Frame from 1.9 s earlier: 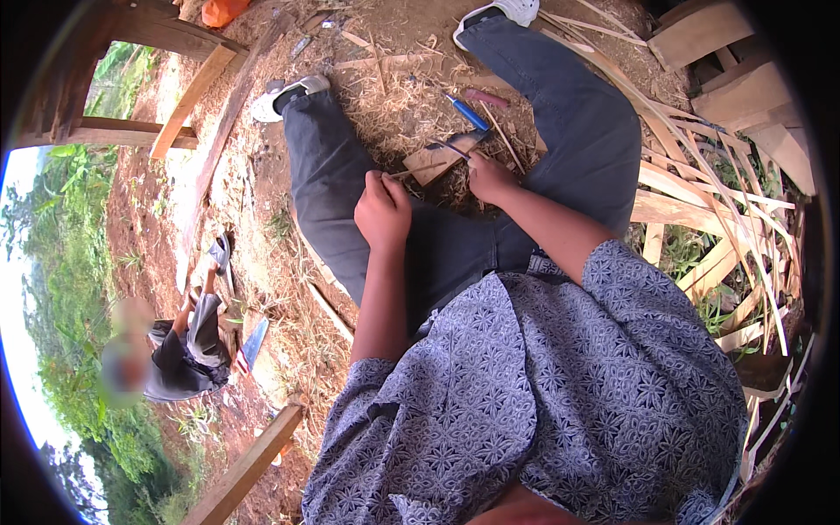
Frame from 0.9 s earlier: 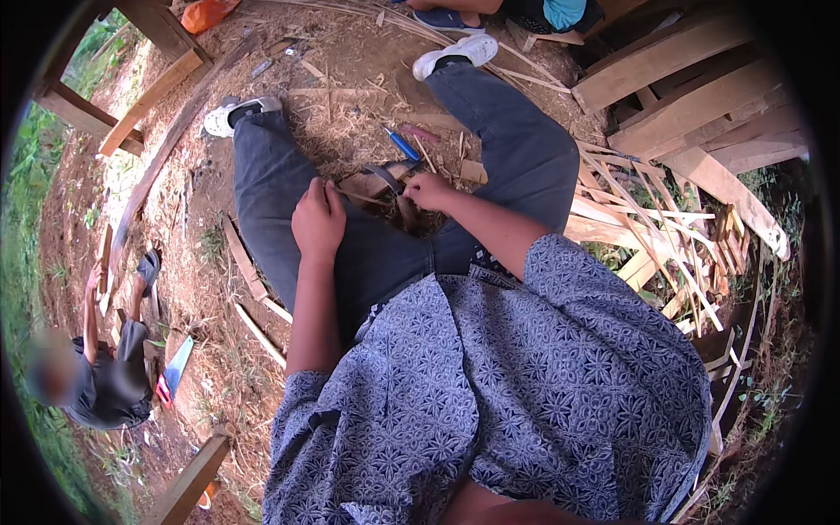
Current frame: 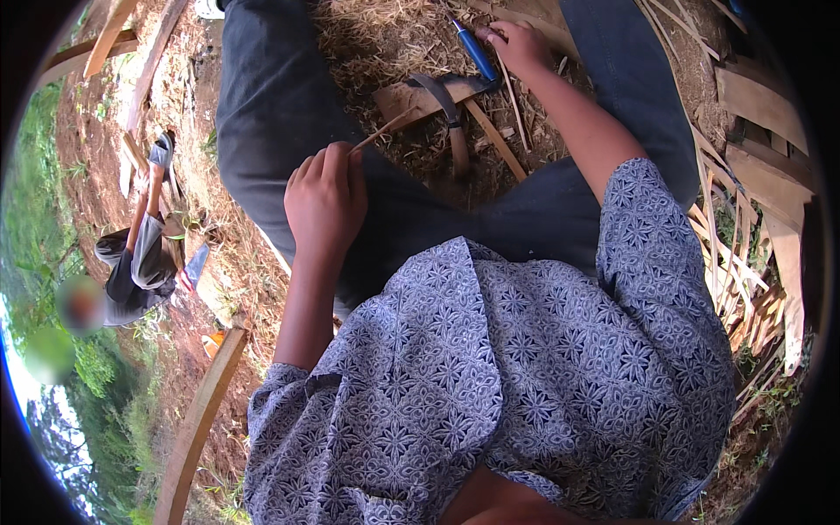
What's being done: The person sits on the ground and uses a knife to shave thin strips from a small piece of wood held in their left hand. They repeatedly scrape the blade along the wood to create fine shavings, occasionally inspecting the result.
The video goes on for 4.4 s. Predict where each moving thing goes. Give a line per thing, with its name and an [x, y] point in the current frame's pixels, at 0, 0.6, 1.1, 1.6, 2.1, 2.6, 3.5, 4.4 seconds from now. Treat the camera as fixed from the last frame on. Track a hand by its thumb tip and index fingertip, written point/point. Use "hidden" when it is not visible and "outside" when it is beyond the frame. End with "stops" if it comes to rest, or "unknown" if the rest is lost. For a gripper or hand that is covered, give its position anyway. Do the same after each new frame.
curved knife with wooden handle: [454, 122] [451, 110] [528, 67] [544, 89] stops
folded reddish sandpaper: [490, 35] [459, 96] [527, 73] [419, 104] [413, 117] [399, 112] [426, 105] [430, 99]
left hand: [355, 153]/[350, 158] [356, 142]/[351, 142] [362, 142]/[355, 148] [371, 160]/[366, 159] [345, 143]/[344, 171] [348, 135]/[353, 158] [348, 130]/[348, 155] [337, 122]/[346, 154]
right hand: [490, 35]/[495, 24] [450, 123]/[467, 94] [524, 70]/[536, 74] [416, 112]/[417, 108] [391, 135]/[384, 115] [373, 145]/[360, 121] [384, 137]/[369, 112] [387, 128]/[374, 107]

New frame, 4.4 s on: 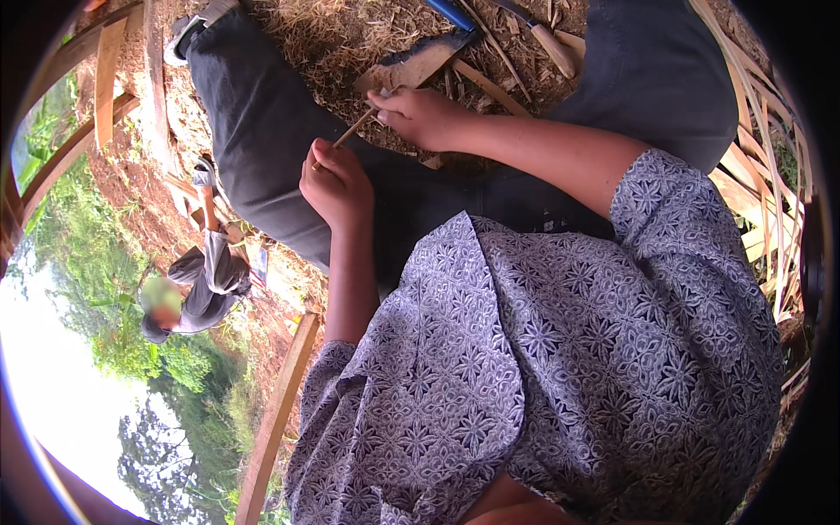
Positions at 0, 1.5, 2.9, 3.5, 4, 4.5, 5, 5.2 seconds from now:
thin wooden stick: [354, 127] [344, 130] [366, 109] [365, 112] [365, 116] [359, 130] [366, 119] [371, 114]
folded reddish sandpaper: [385, 97] [361, 112] [386, 69] [395, 69] [376, 89] [359, 121] [376, 91] [401, 68]
left hand: [316, 143]/[341, 162] [313, 141]/[344, 158] [354, 136]/[347, 144] [351, 140]/[345, 150] stops
right hand: [377, 121]/[360, 102] [362, 134]/[338, 111] [378, 91]/[376, 86] [382, 86]/[388, 87] [376, 100]/[377, 97] [373, 116]/[370, 112] [381, 98]/[382, 95] [385, 87]/[388, 85]

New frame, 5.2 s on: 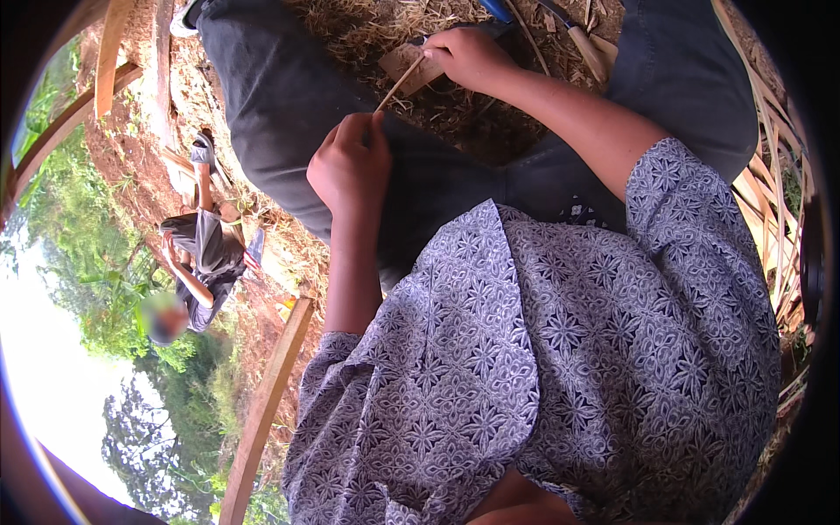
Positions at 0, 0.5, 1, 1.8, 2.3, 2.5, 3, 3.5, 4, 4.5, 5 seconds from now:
thin wooden stick: [396, 87] [390, 89] [383, 102] [384, 102] [392, 89] [402, 83] [400, 89] [391, 102] [389, 101] [401, 83] [404, 89]
folded reddish sandpaper: [429, 46] [404, 61] [379, 95] [378, 99] [403, 66] [434, 44] [416, 54] [389, 89] [394, 83] [437, 28] [426, 47]
left hand: [374, 115]/[368, 127] [374, 114]/[365, 129] [375, 115]/[365, 130] [379, 117]/[368, 128] [377, 115]/[367, 126] [379, 118]/[367, 138] [380, 117]/[366, 141] [382, 113]/[369, 136] [381, 114]/[368, 139] [378, 121]/[370, 125] [387, 128]/[376, 140]
right hand: [412, 63]/[413, 62] [402, 76]/[400, 74] [397, 87]/[391, 83] [396, 89]/[391, 87] [410, 69]/[407, 67] [420, 58]/[419, 58] [415, 68]/[413, 65] [404, 89]/[401, 85] [407, 83]/[404, 79] [442, 29]/[439, 28] [424, 55]/[424, 50]

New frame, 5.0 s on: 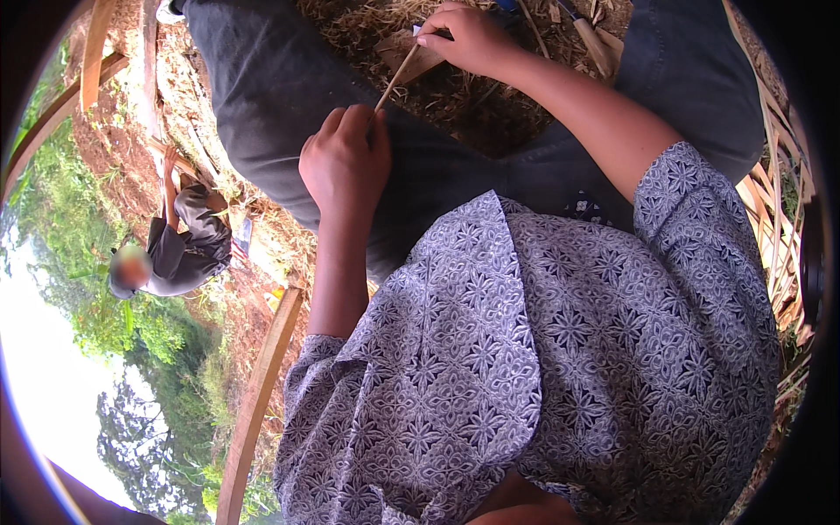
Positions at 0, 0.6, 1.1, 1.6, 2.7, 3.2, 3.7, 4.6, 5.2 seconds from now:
thin wooden stick: [398, 75] [397, 85] [400, 77] [415, 78] [449, 62] [463, 66] [466, 66] [398, 48] [392, 53]
folded reddish sandpaper: [421, 33] [421, 34] [435, 28] [461, 41] [481, 36] [499, 23] [502, 16] outside [423, 38]
left hand: [379, 115]/[367, 128] [374, 124]/[368, 135] [378, 104]/[378, 88] [411, 105]/[416, 94] [439, 98]/[455, 74] [445, 112]/[463, 88] [450, 116]/[472, 90] [383, 49]/[382, 53] [385, 55]/[379, 61]
right hand: [419, 41]/[418, 35] [425, 32]/[428, 30] [435, 32]/[441, 28] [439, 30]/[441, 21] [469, 34]/[468, 27] [489, 18]/[491, 11] [491, 18]/[493, 9] outside [425, 35]/[421, 26]

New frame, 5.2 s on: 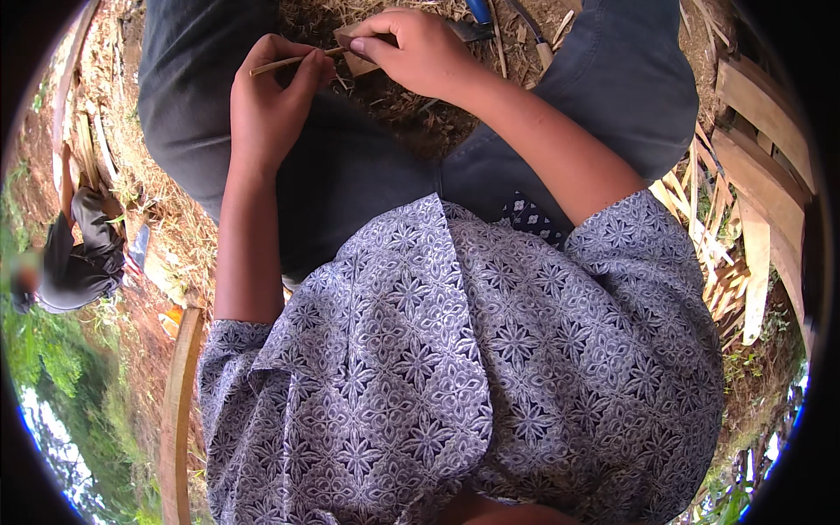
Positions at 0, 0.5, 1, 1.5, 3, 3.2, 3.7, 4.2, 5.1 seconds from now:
thin wooden stick: [328, 52] [330, 55] [340, 54] outside outside outside outside outside outside
folded reddish sandpaper: [360, 43] [380, 40] [407, 41] [474, 6] outside [390, 2] outside outside outside
left hand: [320, 53]/[312, 59] [322, 53]/[313, 58] [322, 51]/[314, 55] outside [360, 33]/[380, 12] [372, 40]/[402, 23] [381, 47]/outside [382, 57]/outside [339, 42]/outside
right hand: [363, 41]/[360, 31] [375, 41]/[377, 33] [394, 39]/[396, 36] outside [401, 28]/outside [406, 31]/outside outside outside outside

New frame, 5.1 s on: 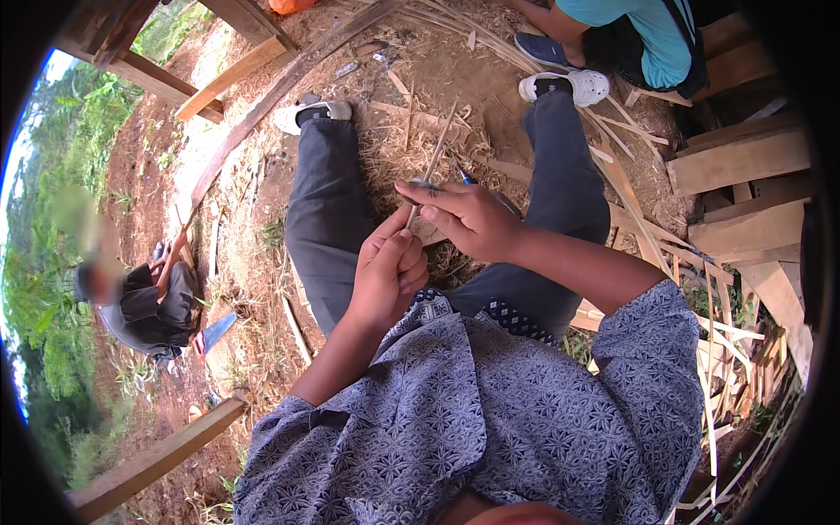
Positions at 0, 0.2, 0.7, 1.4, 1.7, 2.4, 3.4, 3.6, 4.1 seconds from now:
thin wooden stick: [432, 164] [431, 162] [430, 168] [425, 153] [419, 139] [409, 140] [407, 153] [408, 134] [415, 147]
folded reddish sandpaper: [424, 188] [429, 169] [447, 123] [412, 183] [410, 158] [424, 75] [420, 92] [392, 177] [400, 175]
left hand: [411, 234]/[426, 197] [410, 232]/[426, 194] [409, 229]/[427, 193] [411, 217]/[430, 183] [403, 210]/[419, 177] [394, 202]/[403, 163] [394, 212]/[404, 181] [393, 212]/[403, 182] [399, 221]/[408, 194]
right hand: [438, 178]/[414, 155] [429, 199]/[404, 176] [434, 164]/[412, 144] [429, 171]/[402, 152] [422, 161]/[397, 142] [419, 125]/[395, 100] [418, 136]/[394, 111] [414, 167]/[390, 145] [415, 185]/[388, 163]

